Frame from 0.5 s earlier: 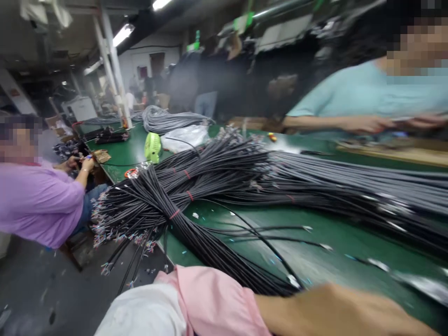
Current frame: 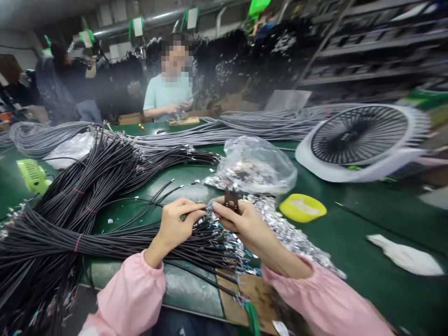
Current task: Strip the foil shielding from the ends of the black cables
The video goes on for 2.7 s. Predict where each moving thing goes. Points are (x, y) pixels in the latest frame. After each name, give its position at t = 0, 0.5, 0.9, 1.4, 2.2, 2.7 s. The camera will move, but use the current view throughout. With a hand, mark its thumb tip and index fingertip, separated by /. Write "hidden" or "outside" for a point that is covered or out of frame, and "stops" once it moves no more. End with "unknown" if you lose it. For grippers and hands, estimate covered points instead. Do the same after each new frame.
small dark snips: (232, 202) (235, 214) (234, 221) (229, 207) (232, 219) (233, 220)
right hand: (209, 202)/(210, 207) (211, 207)/(209, 214) (211, 211)/(207, 215) (213, 206)/(209, 196) (213, 210)/(200, 212) (212, 210)/(201, 213)

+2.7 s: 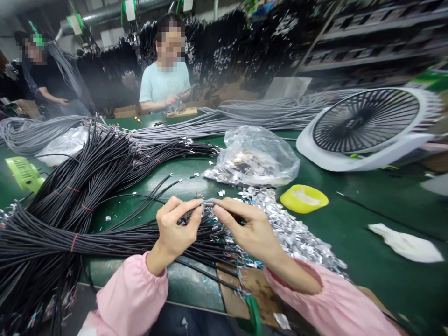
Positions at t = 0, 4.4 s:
small dark snips: (235, 217) (226, 211)
single black cable: (185, 217) (201, 223)
left hand: (200, 207)/(203, 201) (216, 218)/(211, 219)
right hand: (213, 206)/(201, 209) (209, 212)/(218, 211)

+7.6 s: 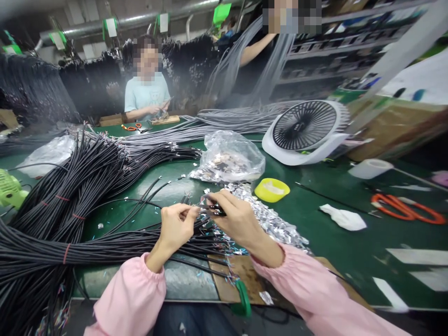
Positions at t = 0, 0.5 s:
small dark snips: (216, 209) (232, 199)
right hand: (211, 202)/(203, 203) (206, 198)/(202, 193)

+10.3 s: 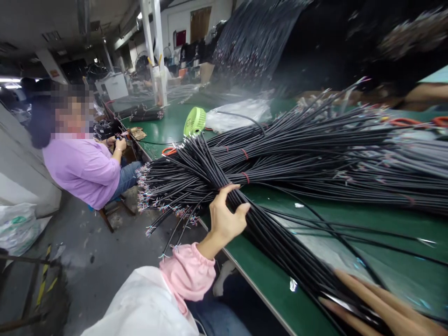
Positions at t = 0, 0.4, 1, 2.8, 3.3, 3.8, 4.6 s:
small dark snips: hidden (367, 319) (370, 306) hidden hidden hidden hidden
black cable bundle with red band: (258, 222) (259, 221) (254, 201) stops
left hand: (247, 205)/(241, 186) (248, 202)/(248, 198) (413, 241)/(412, 224) unknown

